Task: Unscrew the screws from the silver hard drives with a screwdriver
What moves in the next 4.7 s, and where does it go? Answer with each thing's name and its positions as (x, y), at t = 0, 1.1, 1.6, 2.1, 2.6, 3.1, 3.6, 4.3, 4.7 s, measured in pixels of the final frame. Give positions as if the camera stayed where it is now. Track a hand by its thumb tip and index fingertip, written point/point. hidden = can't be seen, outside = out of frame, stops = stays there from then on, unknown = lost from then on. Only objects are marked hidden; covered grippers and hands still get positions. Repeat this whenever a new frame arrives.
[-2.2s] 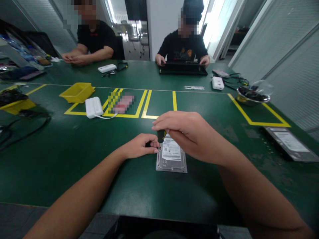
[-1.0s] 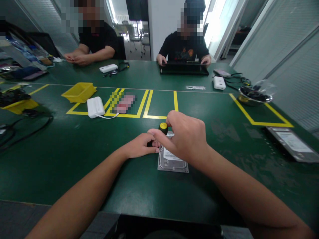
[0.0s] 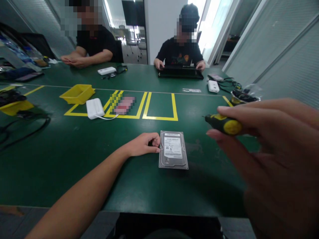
black and yellow screwdriver: (221, 123) (202, 125) (203, 128) stops
right hand: (222, 139)/(217, 115) (204, 135)/(200, 129) (206, 135)/(205, 129) (255, 145)/(254, 149) (267, 149)/(265, 153) (265, 144)/(264, 149) (259, 140)/(259, 147) (257, 140)/(260, 142) (258, 140)/(261, 144)

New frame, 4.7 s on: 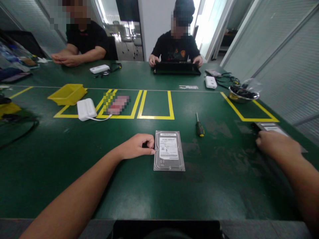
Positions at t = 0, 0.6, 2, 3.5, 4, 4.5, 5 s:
right hand: (257, 137)/(260, 142) (258, 140)/(261, 145) (229, 139)/(231, 142) (196, 144)/(196, 145) (194, 140)/(191, 138) (195, 140)/(193, 142) (195, 140)/(196, 142)

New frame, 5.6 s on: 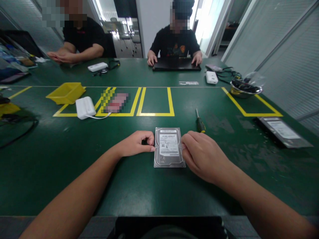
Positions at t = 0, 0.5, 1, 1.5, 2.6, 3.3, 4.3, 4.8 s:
left hand: (156, 149)/(150, 146) (158, 136)/(154, 139) (184, 155)/(188, 150) (193, 143)/(190, 142) (182, 138)/(179, 138) (181, 141)/(183, 142) (182, 142)/(182, 144) (184, 144)/(184, 145)
right hand: (183, 147)/(185, 150) (183, 150)/(185, 152) (185, 147)/(186, 153) (191, 138)/(192, 146) (190, 144)/(187, 144) (190, 142)/(190, 144) stops

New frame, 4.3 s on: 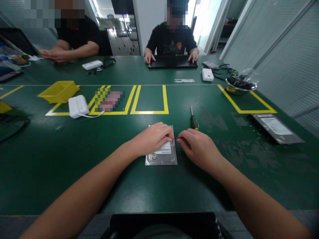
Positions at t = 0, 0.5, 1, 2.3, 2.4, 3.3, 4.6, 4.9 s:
left hand: (171, 139)/(171, 141) (174, 141)/(173, 142) (174, 142)/(174, 142) (173, 144)/(175, 142) (173, 144)/(175, 142) (169, 142)/(171, 141) (174, 161)/(174, 144) (174, 161)/(174, 144)
right hand: (180, 140)/(180, 141) (181, 139)/(181, 140) (182, 139)/(181, 140) (182, 138)/(183, 139) (182, 138)/(183, 139) (183, 137)/(183, 139) (190, 126)/(192, 119) (192, 125)/(192, 120)

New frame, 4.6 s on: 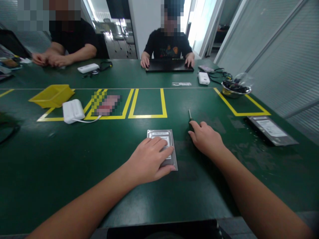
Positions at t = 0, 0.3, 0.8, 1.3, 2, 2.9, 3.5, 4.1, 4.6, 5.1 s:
black and yellow screwdriver: (191, 122) (191, 122) (191, 122) (191, 122) (191, 122) (191, 122) (205, 113) (202, 126) (196, 129) (192, 131)
right hand: (190, 131)/(192, 124) (191, 130)/(191, 125) (191, 130)/(191, 124) (191, 130)/(191, 124) (191, 130)/(191, 124) (193, 129)/(191, 124) (202, 117)/(203, 109) (209, 120)/(201, 119) (200, 124)/(194, 124) (189, 131)/(186, 128)

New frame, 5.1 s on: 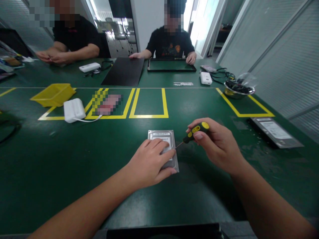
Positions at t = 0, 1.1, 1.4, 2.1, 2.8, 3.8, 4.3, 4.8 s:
black and yellow screwdriver: (194, 133) (176, 127) (177, 126) (179, 125) (182, 130) (185, 128) (182, 130) (183, 129)
left hand: (175, 170)/(176, 152) (175, 171)/(175, 153) (175, 171)/(174, 153) (175, 170)/(175, 153) (173, 170)/(174, 153) (170, 164)/(169, 147) stops
right hand: (193, 133)/(189, 129) (167, 122)/(175, 124) (171, 120)/(174, 121) (178, 121)/(177, 118) (184, 127)/(181, 126) (190, 123)/(185, 124) (196, 126)/(179, 129) (184, 132)/(179, 130)

